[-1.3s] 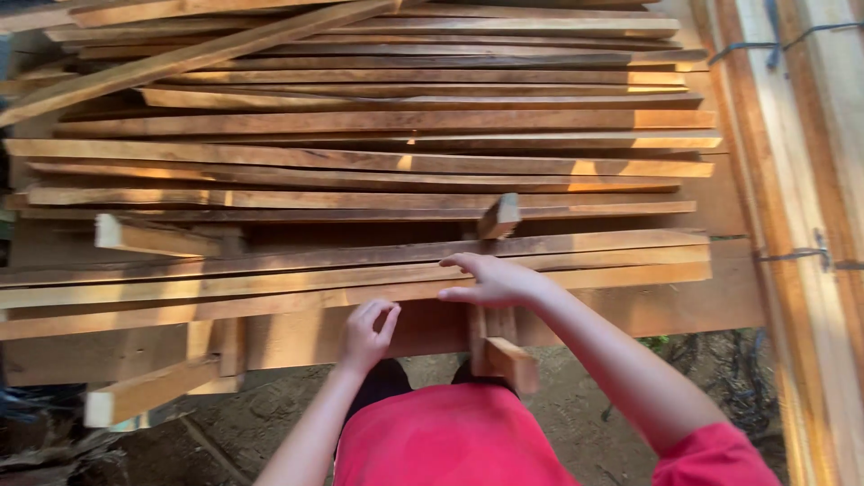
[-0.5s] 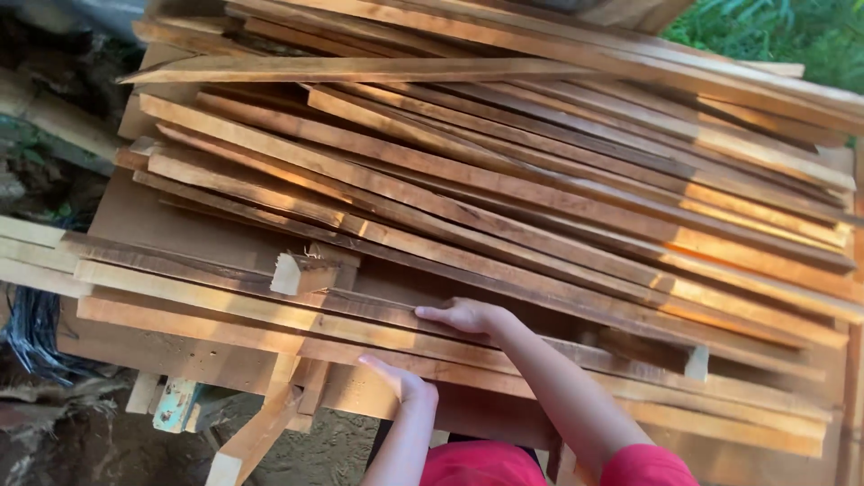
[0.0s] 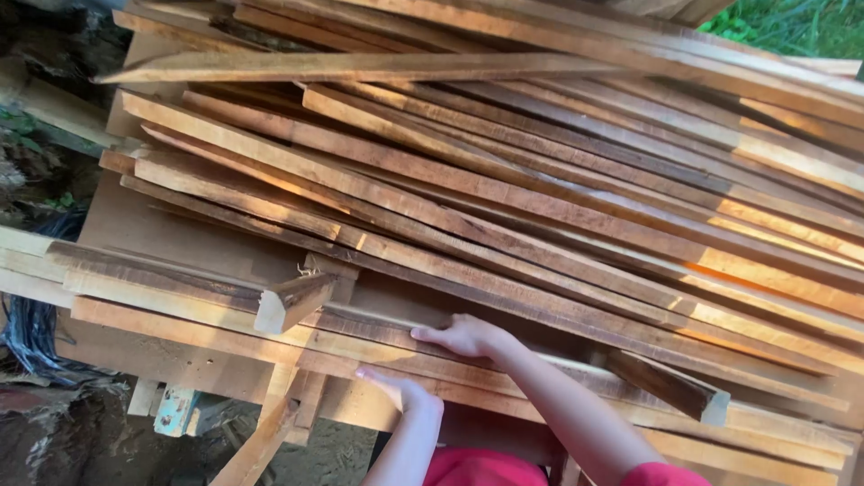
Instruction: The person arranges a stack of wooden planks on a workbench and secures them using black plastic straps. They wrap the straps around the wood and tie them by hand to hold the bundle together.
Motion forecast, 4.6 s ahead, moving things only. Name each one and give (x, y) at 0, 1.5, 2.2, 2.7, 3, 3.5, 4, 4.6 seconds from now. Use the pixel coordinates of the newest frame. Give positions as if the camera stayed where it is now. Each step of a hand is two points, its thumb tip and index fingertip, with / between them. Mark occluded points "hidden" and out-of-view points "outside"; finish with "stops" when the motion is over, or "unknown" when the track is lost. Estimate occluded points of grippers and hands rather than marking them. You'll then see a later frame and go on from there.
bundle of long wooden planks: (425, 362) (441, 359) (438, 365) (443, 374) (447, 371) (456, 374) (449, 381) (459, 376)
left hand: (358, 375)/(368, 373) (383, 341)/(386, 353) (387, 336)/(392, 354) (383, 342)/(385, 362) (378, 346)/(387, 365) (400, 359)/(394, 378) (411, 359)/(407, 380) (417, 349)/(408, 375)
right hand: (416, 335)/(437, 342) (428, 352)/(457, 333) (421, 365)/(458, 349) (446, 409)/(469, 343) (474, 425)/(482, 350) (474, 429)/(485, 353) (451, 377)/(482, 364) (461, 366)/(478, 344)

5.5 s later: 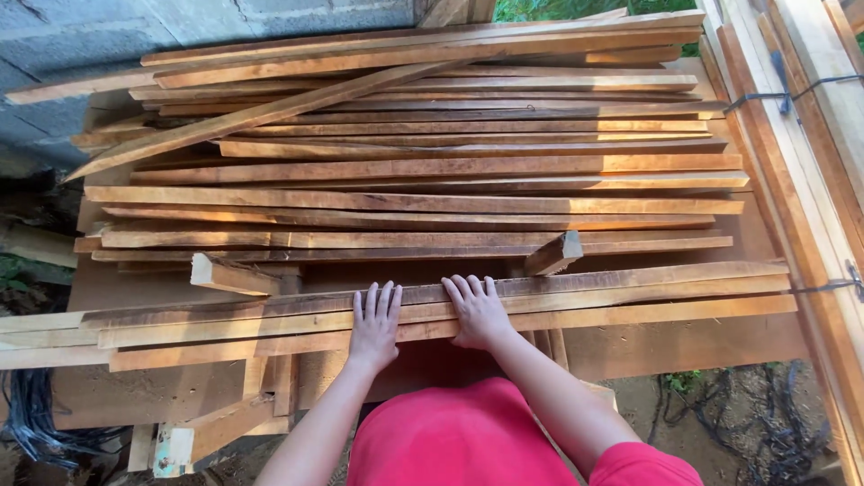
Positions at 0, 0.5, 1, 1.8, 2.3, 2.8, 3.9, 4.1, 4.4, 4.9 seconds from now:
bundle of long wooden planks: (408, 313) (406, 310) (407, 332) (405, 325) (404, 323) (400, 319) (424, 305) (423, 311) (418, 320) (402, 314)
left hand: (383, 343)/(396, 289) (415, 337)/(395, 301) (375, 318)/(394, 324) (395, 338)/(401, 358) (370, 349)/(383, 293) (393, 355)/(377, 292) (247, 356)/(225, 316) (248, 357)/(227, 315) (250, 356)/(230, 313) (214, 358)/(198, 324)
right hand: (459, 342)/(449, 278) (440, 341)/(445, 272) (408, 303)/(427, 305) (402, 342)/(412, 275) (425, 353)/(416, 288) (408, 356)/(402, 286) (281, 346)/(295, 298) (281, 346)/(297, 300) (278, 350)/(297, 302) (221, 364)/(249, 320)

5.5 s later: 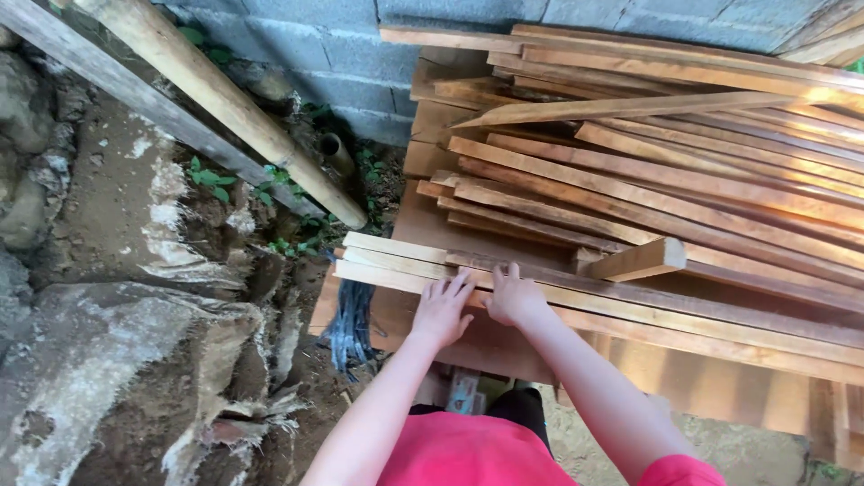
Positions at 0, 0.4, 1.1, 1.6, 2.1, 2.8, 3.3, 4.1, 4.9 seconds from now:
bundle of long wooden planks: (695, 331) (682, 326) stops
black plastic strap: hidden hidden hidden (370, 319) (485, 247) (533, 263) (503, 331) (518, 334) (485, 345)
left hand: (471, 319)/(471, 284) (443, 317)/(446, 295) (344, 297)/(340, 297) (394, 340)/(393, 328) (412, 328)/(413, 323) (556, 316)/(558, 317) (475, 316)/(488, 329) (515, 338)/(529, 353) (475, 341)/(482, 332)
right hand: (491, 297)/(501, 271) (458, 311)/(493, 274) (369, 325)/(373, 318) (365, 308)/(365, 306) (490, 253)/(486, 250) (548, 262)/(536, 254) (564, 333)/(558, 335) (527, 333)/(516, 332) (538, 264)/(538, 263)

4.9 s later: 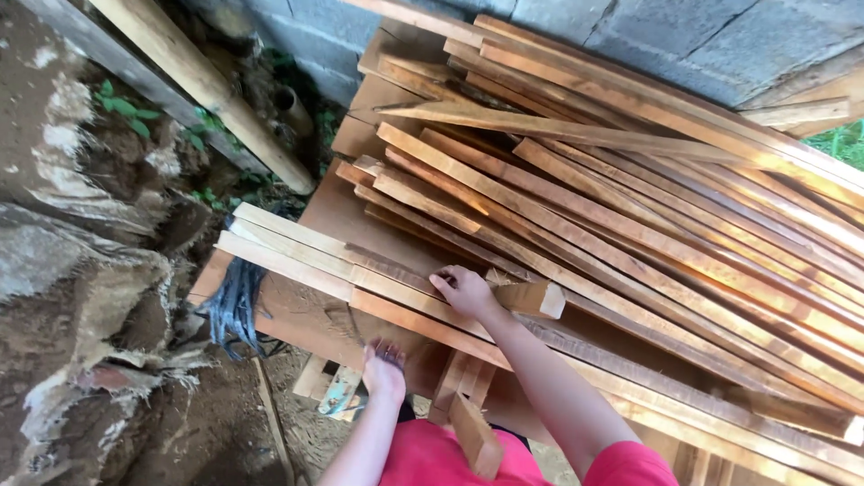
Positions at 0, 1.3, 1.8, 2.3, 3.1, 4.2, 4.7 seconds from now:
left hand: (368, 346)/(377, 338) (410, 339)/(424, 329) (404, 345)/(418, 329) (402, 339)/(415, 321) (403, 331)/(414, 312) (406, 337)/(421, 333) (412, 324)/(424, 326)
right hand: (435, 280)/(439, 277) (406, 283)/(425, 286) (409, 300)/(429, 285) (410, 301)/(427, 285) (410, 299)/(428, 284) (419, 253)/(441, 281) (417, 254)/(440, 278)

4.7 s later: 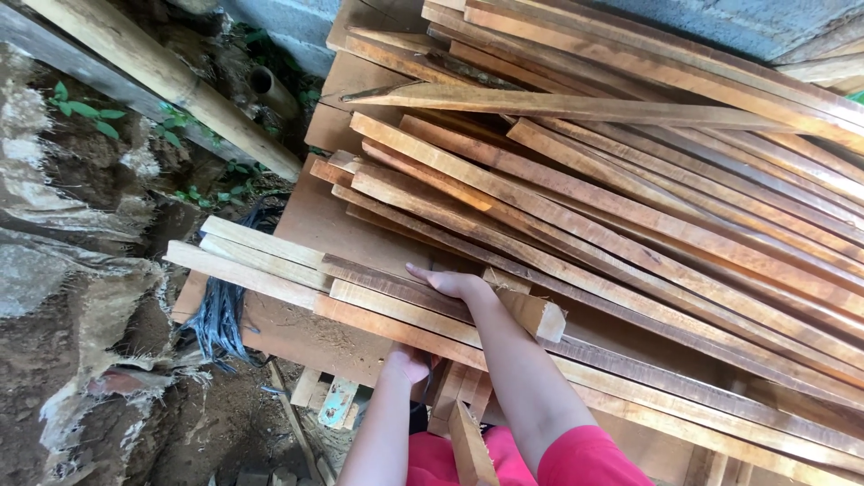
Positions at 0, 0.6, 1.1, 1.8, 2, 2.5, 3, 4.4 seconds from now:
black plastic strap: hidden (430, 367) (435, 366) (432, 347) (432, 333) (423, 322) (448, 332) (453, 311)
left hand: (406, 328)/(419, 328) (435, 362)/(431, 370) (442, 367)/(436, 365) (445, 345)/(433, 312) (445, 329)/(447, 324) (436, 325)/(433, 331) (456, 328)/(458, 317) (467, 267)/(464, 267)
right hand: (403, 264)/(432, 282) (432, 265)/(457, 291) (457, 273)/(459, 254) (445, 326)/(436, 317) (437, 336)/(429, 330) (431, 332)/(432, 336) (469, 325)/(459, 308) (458, 324)/(460, 328)

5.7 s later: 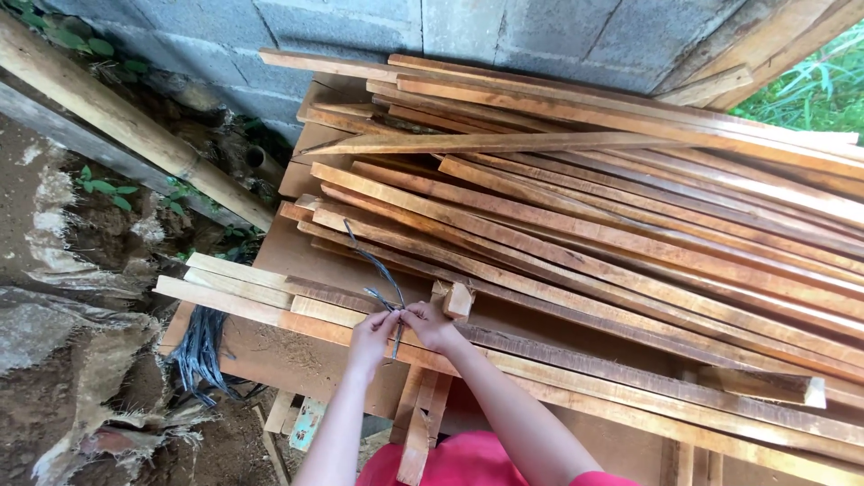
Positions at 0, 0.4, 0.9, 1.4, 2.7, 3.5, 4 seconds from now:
black plastic strap: (400, 311) (401, 312) (398, 312) (387, 310) (363, 304) (383, 313) (395, 300)
right hand: (400, 315)/(407, 330) (401, 307)/(399, 320) (407, 315)/(396, 311) (406, 300)/(400, 303) (352, 301)/(345, 312) (400, 312)/(391, 306) (401, 307)/(392, 305)

